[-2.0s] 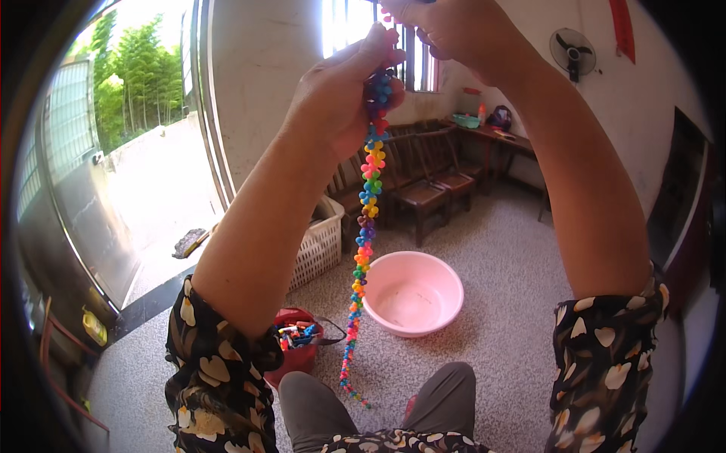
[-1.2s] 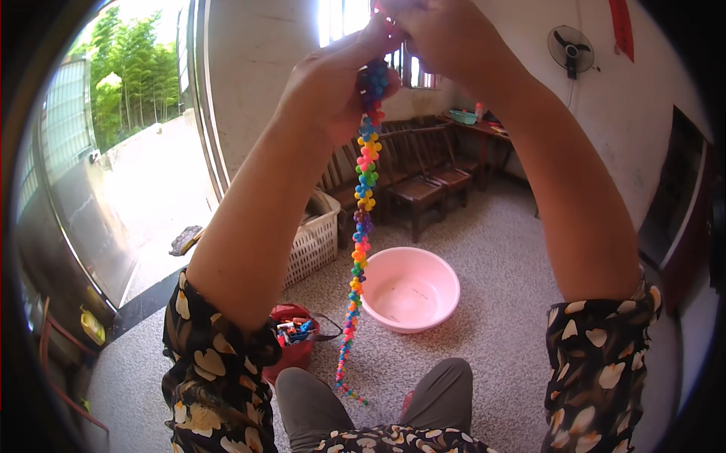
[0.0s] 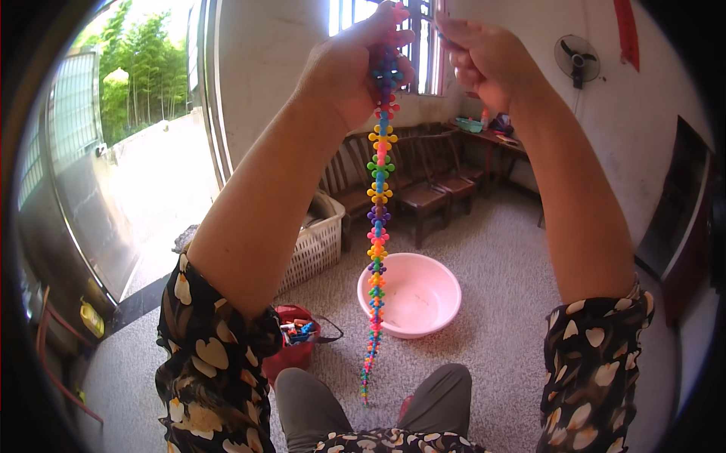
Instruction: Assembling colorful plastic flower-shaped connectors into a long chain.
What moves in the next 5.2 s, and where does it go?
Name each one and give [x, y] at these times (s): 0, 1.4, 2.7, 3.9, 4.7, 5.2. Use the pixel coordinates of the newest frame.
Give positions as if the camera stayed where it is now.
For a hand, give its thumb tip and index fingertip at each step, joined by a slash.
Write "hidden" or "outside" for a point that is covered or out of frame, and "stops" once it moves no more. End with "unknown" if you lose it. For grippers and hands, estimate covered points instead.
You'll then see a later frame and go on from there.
long chain of colorful flower connectors: [378, 224] [372, 221] [376, 226] [378, 225] [366, 230] [370, 238]
pink flower connector: hidden hidden hidden [423, 25] [390, 4] [393, 15]
left hand: [392, 2]/[409, 24] [392, 6]/[404, 18] [381, 44]/[399, 61] [390, 27]/[398, 41] [389, 21]/[392, 30] [403, 32]/[401, 30]
right hand: [440, 22]/[434, 32] outside [385, 30]/[402, 48] [424, 10]/[418, 17] [397, 1]/[391, 4] [398, 5]/[387, 13]

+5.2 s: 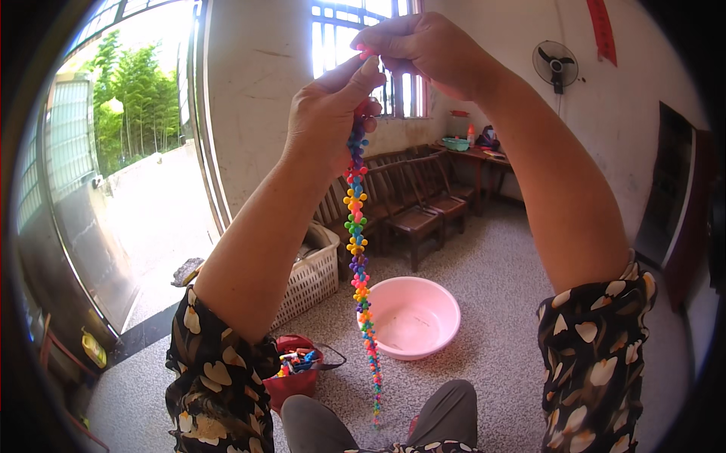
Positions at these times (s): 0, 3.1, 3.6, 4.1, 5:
long chain of colorful flower connectors: [360, 263] [350, 370] [349, 396] [351, 409] [355, 417]
left hand: [374, 66]/[375, 62] [99, 251]/[105, 248] [117, 335]/[123, 334] [138, 374]/[146, 373] [162, 396]/[171, 396]
right hand: [369, 40]/[361, 48] [515, 332]/[513, 334] [533, 329]/[534, 332] [531, 330]/[531, 332] [532, 338]/[534, 340]

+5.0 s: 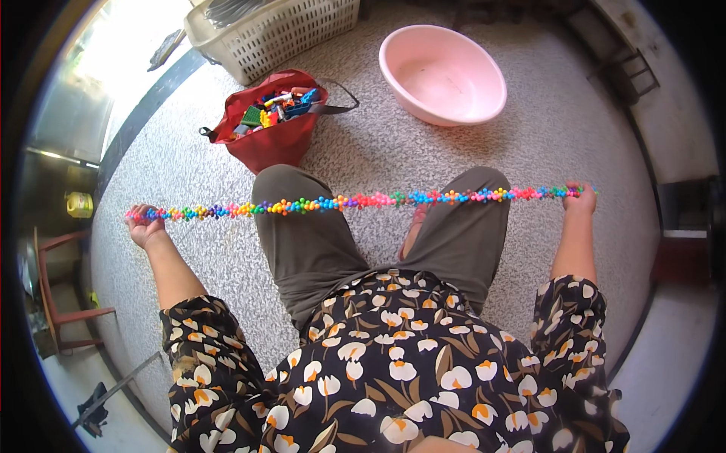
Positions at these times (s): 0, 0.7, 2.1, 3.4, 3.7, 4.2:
left hand: [122, 221]/[129, 215] [141, 229]/[148, 217] [164, 229]/[173, 224] [177, 231]/[181, 221] [178, 233]/[179, 223] [183, 234]/[183, 227]
right hand: [582, 182]/[581, 184] [583, 182]/[581, 185] [581, 187]/[579, 189] [579, 191]/[574, 192] [576, 193]/[567, 194] [565, 192]/[561, 192]

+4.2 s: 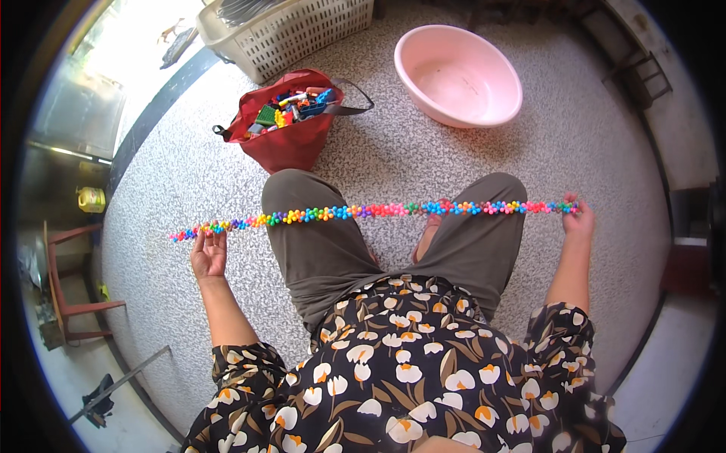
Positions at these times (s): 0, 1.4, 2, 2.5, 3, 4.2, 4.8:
long chain of colorful flower connectors: [381, 210] [376, 202] [372, 180] [379, 178] [391, 187] [428, 176] [458, 178]
left hand: [199, 232]/[199, 225] [153, 208]/[159, 193] [125, 171]/[131, 151] [122, 138]/[126, 119] [126, 87]/[137, 74] [416, 52]/[407, 27] [465, 96]/[455, 57]
right hand: [580, 202]/[577, 201] [593, 186]/[589, 187] [598, 158]/[598, 160] [609, 138]/[605, 137] [609, 116]/[609, 111] [490, 86]/[487, 63] [479, 108]/[484, 74]

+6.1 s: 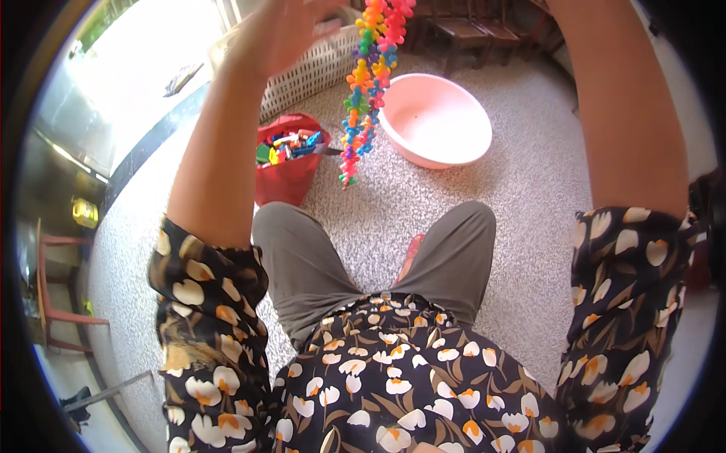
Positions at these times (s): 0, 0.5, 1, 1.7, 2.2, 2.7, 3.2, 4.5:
long chain of colorful flower connectors: hidden [384, 38] [420, 13] [411, 61] [402, 63] [426, 58] [419, 53] [420, 50]
left hand: outside [359, 106]/[392, 81] [349, 119]/[364, 103] [421, 62]/[414, 38] [411, 64]/[409, 48] [431, 79]/[430, 62] [417, 60]/[412, 43] [402, 50]/[403, 41]

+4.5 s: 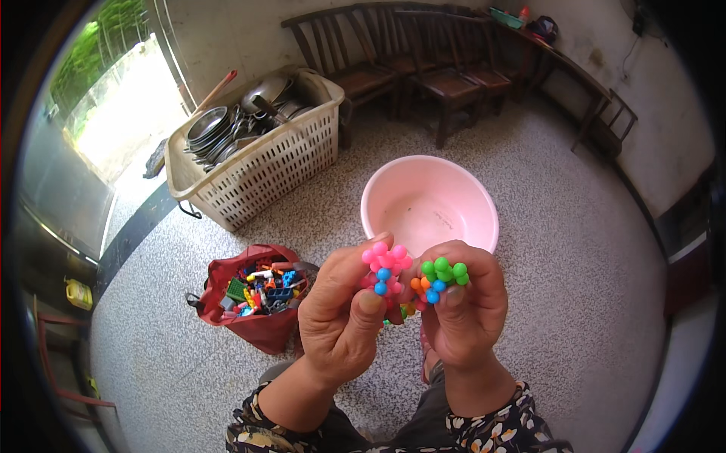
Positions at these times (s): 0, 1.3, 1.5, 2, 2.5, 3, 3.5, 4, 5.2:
left hand: [373, 295]/[374, 243] [392, 308]/[396, 258] [394, 307]/[394, 255] [379, 310]/[371, 244] [377, 309]/[378, 251] [388, 311]/[392, 265] [386, 304]/[395, 262] [384, 298]/[393, 258] [377, 310]/[386, 266]
right hand: [450, 299]/[438, 251] [428, 293]/[424, 259] [432, 299]/[424, 265] [452, 296]/[430, 258] [443, 299]/[424, 262] [422, 298]/[419, 267] [424, 303]/[413, 262] [416, 290]/[415, 259] [421, 287]/[424, 259]

